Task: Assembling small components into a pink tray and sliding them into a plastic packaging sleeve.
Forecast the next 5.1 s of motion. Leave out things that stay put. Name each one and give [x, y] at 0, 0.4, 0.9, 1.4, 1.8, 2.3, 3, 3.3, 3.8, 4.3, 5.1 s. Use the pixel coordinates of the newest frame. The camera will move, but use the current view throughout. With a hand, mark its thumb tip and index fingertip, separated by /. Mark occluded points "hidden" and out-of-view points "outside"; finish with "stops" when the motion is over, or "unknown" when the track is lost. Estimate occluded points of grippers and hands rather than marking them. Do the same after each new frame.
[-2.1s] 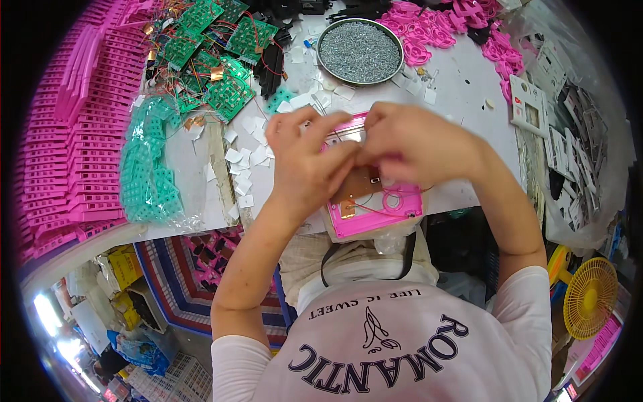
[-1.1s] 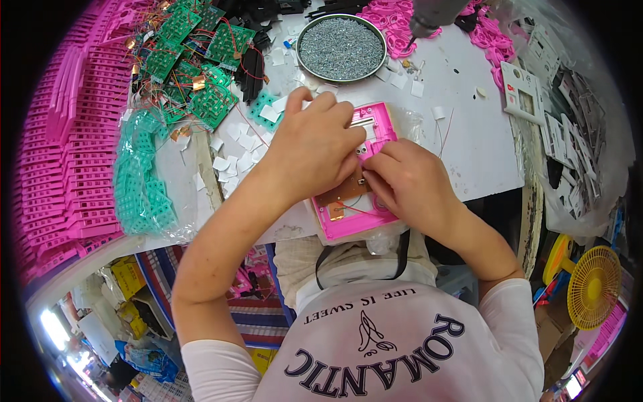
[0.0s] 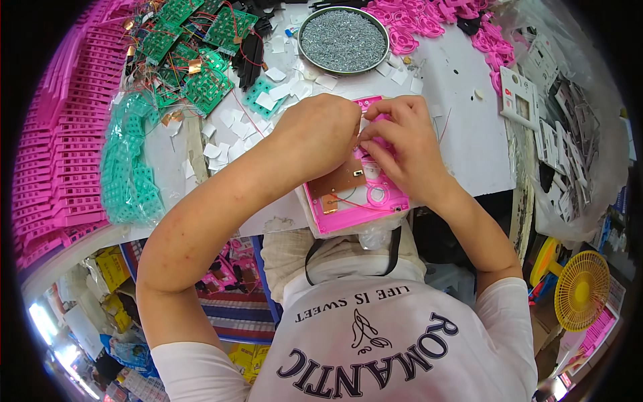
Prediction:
black plastic roller module: [468, 25] [468, 25] [468, 25] [468, 25] [468, 25] [468, 25] [468, 25] [468, 25] [468, 25] [468, 25] [476, 60]
left hand: [349, 136]/[342, 133] [350, 134]/[343, 130] [345, 130]/[339, 127] [307, 101]/[303, 92] [316, 125]/[309, 117] [326, 141]/[316, 121] [330, 141]/[329, 137] [327, 145]/[325, 143] [326, 149]/[326, 147] [313, 149]/[314, 144] [305, 150]/[304, 144]
right hand: [370, 145]/[370, 137] [373, 161]/[369, 148] [369, 167]/[360, 139] [372, 177]/[362, 142] [365, 162]/[357, 137] [342, 137]/[347, 131] [367, 167]/[359, 138] [362, 174]/[340, 139] [363, 179]/[339, 137] [481, 64]/[482, 50] [483, 66]/[485, 59]

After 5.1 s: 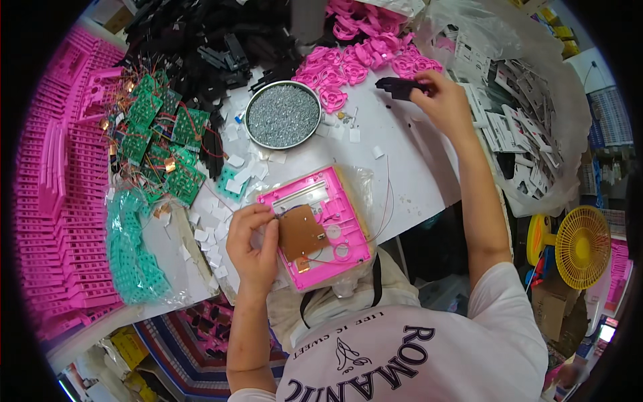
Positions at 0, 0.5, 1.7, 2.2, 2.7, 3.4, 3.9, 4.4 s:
brown circuit board with wires: [301, 232] [299, 240] [287, 236] stops
black plastic roller module: [402, 88] [297, 223] [301, 231] [303, 237] [303, 237] [301, 236] [308, 228] [308, 228]
gray electric screwdriver: [307, 18] [307, 18] [307, 18] [307, 18] [307, 18] hidden hidden [399, 69]
left hand: [273, 222]/[270, 217] [272, 213]/[270, 209] [283, 231]/[279, 225] [288, 241]/[284, 235] [288, 245]/[285, 241] [288, 227]/[282, 225] [288, 122]/[282, 120] [301, 174]/[286, 175]
right hand: [409, 92]/[411, 83] [327, 204]/[330, 186] [322, 243]/[299, 212] [318, 249]/[302, 229] [316, 244]/[305, 234] [315, 252]/[297, 225] outside [355, 78]/[296, 41]

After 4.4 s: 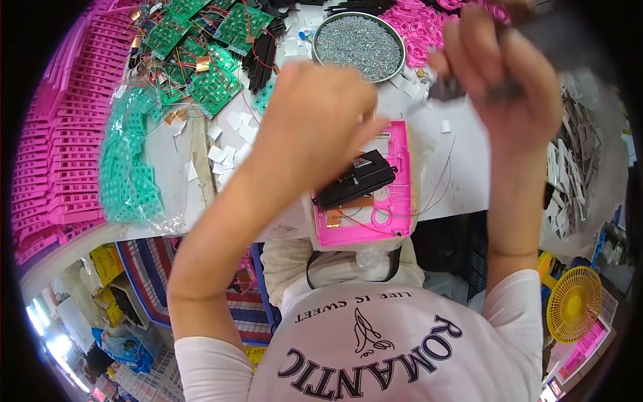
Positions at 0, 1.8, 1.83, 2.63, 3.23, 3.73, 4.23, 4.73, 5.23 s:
black plastic roller module: [356, 180] [359, 182] [359, 181] [354, 188] [351, 190] [362, 172] [369, 135] [356, 139] [371, 136]
gray electric screwdriver: [527, 65] [547, 201] [545, 200] [511, 214] [502, 211] [552, 83] stops
left hand: [378, 116]/[362, 110] [354, 208]/[340, 179] [352, 208]/[338, 178] [356, 207]/[344, 177] [352, 207]/[342, 180] [355, 193]/[331, 146] [353, 185]/[339, 137] [351, 185]/[339, 136] [350, 164]/[350, 126]
right hand: [548, 59]/outside [479, 238]/[461, 134] [470, 230]/[453, 131] [368, 230]/[376, 157] [335, 230]/[342, 164] [385, 182]/[377, 147] [377, 104]/[396, 108] [383, 155]/[365, 128] [435, 118]/[425, 67]

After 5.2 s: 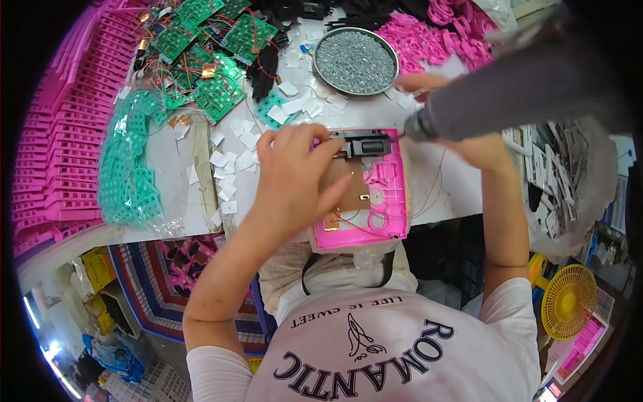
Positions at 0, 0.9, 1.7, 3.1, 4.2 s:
gray electric screwdriver: [517, 90] [546, 124] [509, 93] hidden [450, 4]
left hand: [340, 172]/[339, 136] [372, 159]/[364, 152] [360, 161]/[358, 143] [340, 259]/[349, 224] unknown
right hand: [416, 125]/[405, 79] [521, 132]/[503, 68] [418, 98]/[423, 73] [374, 190]/[379, 182] [377, 187]/[374, 155]

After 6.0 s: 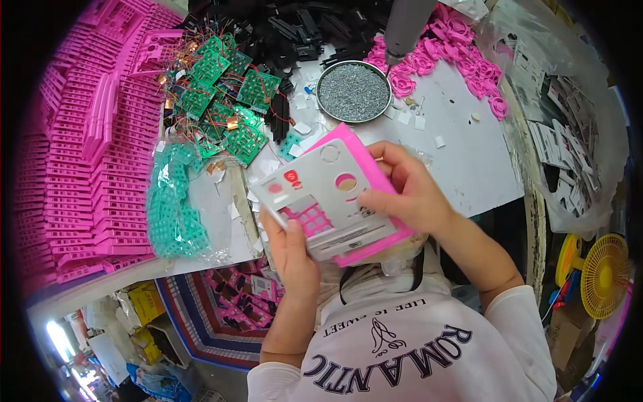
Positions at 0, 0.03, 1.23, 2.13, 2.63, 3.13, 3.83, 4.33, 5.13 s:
pink plastic tray housing: [340, 196] [336, 195] [334, 185] [309, 172] [306, 178] [297, 183] [319, 173] [351, 187] [375, 198]
white printed faceplate: [323, 201] [319, 202] [338, 203] [304, 193] [306, 195] [295, 205] [322, 189] [368, 214] [373, 208]
left hand: [291, 222]/[278, 192] [287, 221]/[263, 193] [332, 228]/[267, 187] [303, 207]/[232, 180] [296, 214]/[232, 185] [227, 209]/[237, 182] [264, 217]/[281, 196] [285, 220]/[282, 175] [330, 234]/[334, 219]
right hand: [358, 202]/[357, 160] [354, 203]/[353, 162] [361, 184]/[342, 175] [353, 253]/[340, 197] [359, 251]/[341, 206] [361, 244]/[342, 204] [382, 237]/[369, 198] [396, 193]/[397, 154] [405, 210]/[393, 193]

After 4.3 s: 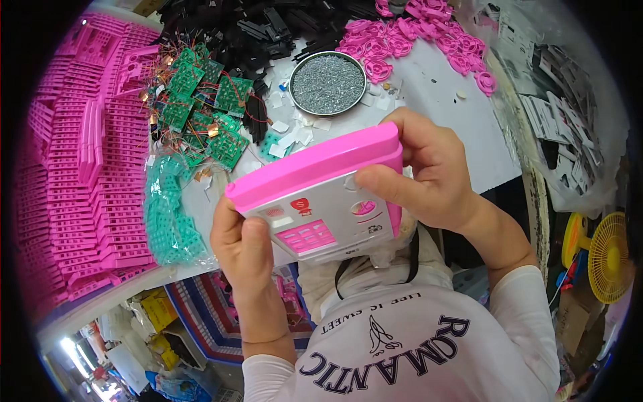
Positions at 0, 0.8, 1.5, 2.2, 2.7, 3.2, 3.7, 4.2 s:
pink plastic tray housing: [318, 186] [353, 192] stops
white printed faceplate: [321, 216] [347, 204] [352, 202] [354, 185] [352, 183] [352, 192] stops
left hand: [255, 225]/[253, 179] [314, 231]/[314, 216] [353, 246]/[354, 217] [368, 233]/[375, 206] [371, 232]/[376, 202] [373, 232]/[376, 204] [353, 229]/[356, 204] [344, 241]/[345, 224]
right hand: [363, 188]/[363, 147] [388, 201]/[372, 185] [401, 246]/[376, 211] [406, 52]/[404, 45] [409, 52]/[412, 49] [363, 6]/[372, 2] [402, 37]/[401, 31] [466, 94]/[463, 85]

